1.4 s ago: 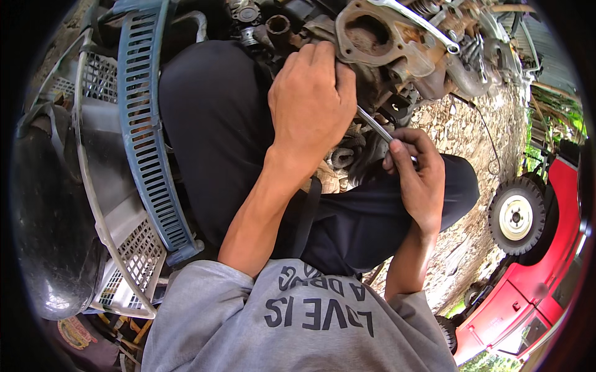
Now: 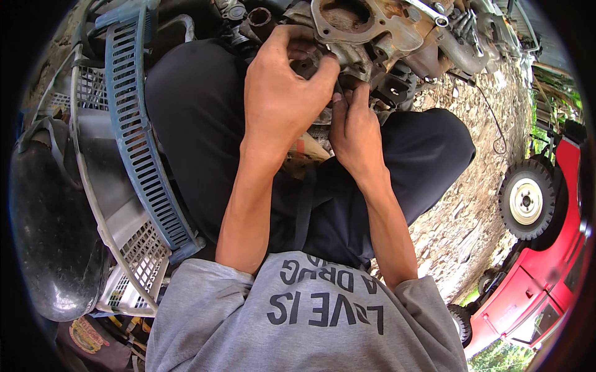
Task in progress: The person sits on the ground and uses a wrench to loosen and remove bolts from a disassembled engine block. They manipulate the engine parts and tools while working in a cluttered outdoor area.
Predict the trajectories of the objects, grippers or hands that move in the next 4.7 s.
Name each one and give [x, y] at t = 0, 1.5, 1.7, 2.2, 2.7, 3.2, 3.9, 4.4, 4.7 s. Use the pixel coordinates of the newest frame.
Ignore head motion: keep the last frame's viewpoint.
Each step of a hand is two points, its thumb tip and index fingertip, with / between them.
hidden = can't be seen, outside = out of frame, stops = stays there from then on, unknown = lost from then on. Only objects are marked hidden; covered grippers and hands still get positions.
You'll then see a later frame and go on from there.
small silver wrench: [341, 92] [371, 102] [367, 104] [338, 84] [329, 96] [331, 83] [351, 64] hidden hidden
left hand: [331, 56]/[314, 39] [323, 47]/[319, 52] [321, 48]/[319, 58] [309, 48]/[301, 45] [330, 63]/[303, 47] [329, 53]/[303, 40] [326, 60]/[318, 43] [336, 64]/[317, 43] [334, 58]/[312, 38]
right hand: [335, 98]/[347, 87] [384, 111]/[375, 101] [384, 119]/[373, 103] [350, 110]/[355, 97] [331, 112]/[334, 96] [335, 100]/[338, 89] [378, 102]/[366, 76] [351, 102]/[362, 97] [336, 94]/[341, 73]

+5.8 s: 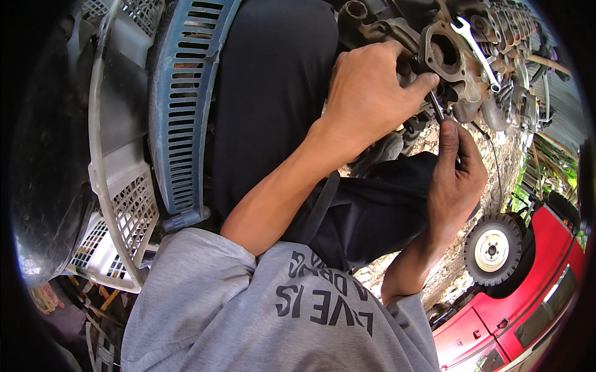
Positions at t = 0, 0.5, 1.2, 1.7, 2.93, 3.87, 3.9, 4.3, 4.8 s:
small silver wrench: [438, 110] [439, 117] [430, 130] [408, 119] hidden [424, 113] [424, 112] [412, 104] [406, 96]
left hand: [428, 86]/[404, 64] [419, 75]/[403, 63] [410, 68]/[401, 62] [398, 63]/[387, 65] [405, 75]/[383, 52] [414, 78]/[398, 58] [412, 78]/[398, 58] [402, 72]/[394, 61] [407, 74]/[398, 60]
right hand: [444, 123]/[442, 120] [452, 130]/[440, 117] [443, 153]/[435, 132] [417, 139]/[411, 119] [371, 98]/[375, 93] [424, 127]/[430, 118] [427, 129]/[432, 120] [410, 115]/[410, 107] [403, 108]/[405, 101]

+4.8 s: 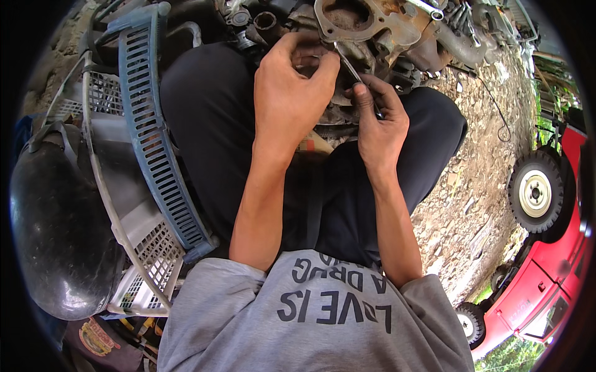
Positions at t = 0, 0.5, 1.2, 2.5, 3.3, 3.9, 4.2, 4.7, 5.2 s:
small silver wrench: [354, 73] [357, 69] [348, 63] [347, 81] [340, 64] [360, 79] [367, 75] [379, 67] [373, 75]
left hand: [331, 53]/[323, 44] [331, 51]/[319, 45] [312, 49]/[312, 51] [329, 56]/[320, 53] [316, 54]/[314, 47] [325, 51]/[323, 46] [339, 54]/[323, 41] [347, 56]/[334, 46] [321, 55]/[320, 46]
right hand: [355, 86]/[357, 78] [365, 83]/[365, 69] [371, 98]/[372, 88] [350, 86]/[332, 99] [356, 86]/[366, 84] [360, 92]/[364, 82] [359, 84]/[363, 72] [392, 84]/[389, 65] [380, 95]/[382, 87]

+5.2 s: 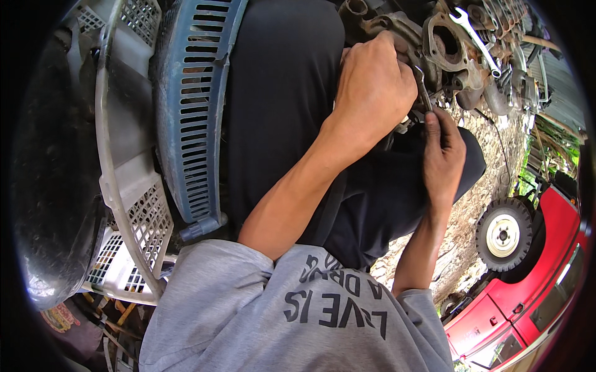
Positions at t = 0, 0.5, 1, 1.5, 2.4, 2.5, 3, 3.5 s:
small silver wrench: [426, 97] [427, 92] [429, 88] [432, 83] [427, 85] [428, 86] [423, 89] [420, 111]
left hand: [400, 63]/[397, 54] [410, 69]/[404, 56] [417, 66]/[404, 54] [415, 71]/[407, 58] [408, 53]/[406, 60] [404, 54]/[401, 62] [398, 52]/[396, 53] [413, 57]/[405, 53]
right hand: [428, 116]/[427, 109] [410, 97]/[411, 93] [405, 95]/[406, 84] [434, 100]/[438, 90] [427, 103]/[431, 98] [429, 102]/[434, 94] [431, 106]/[446, 115] [425, 124]/[425, 118]

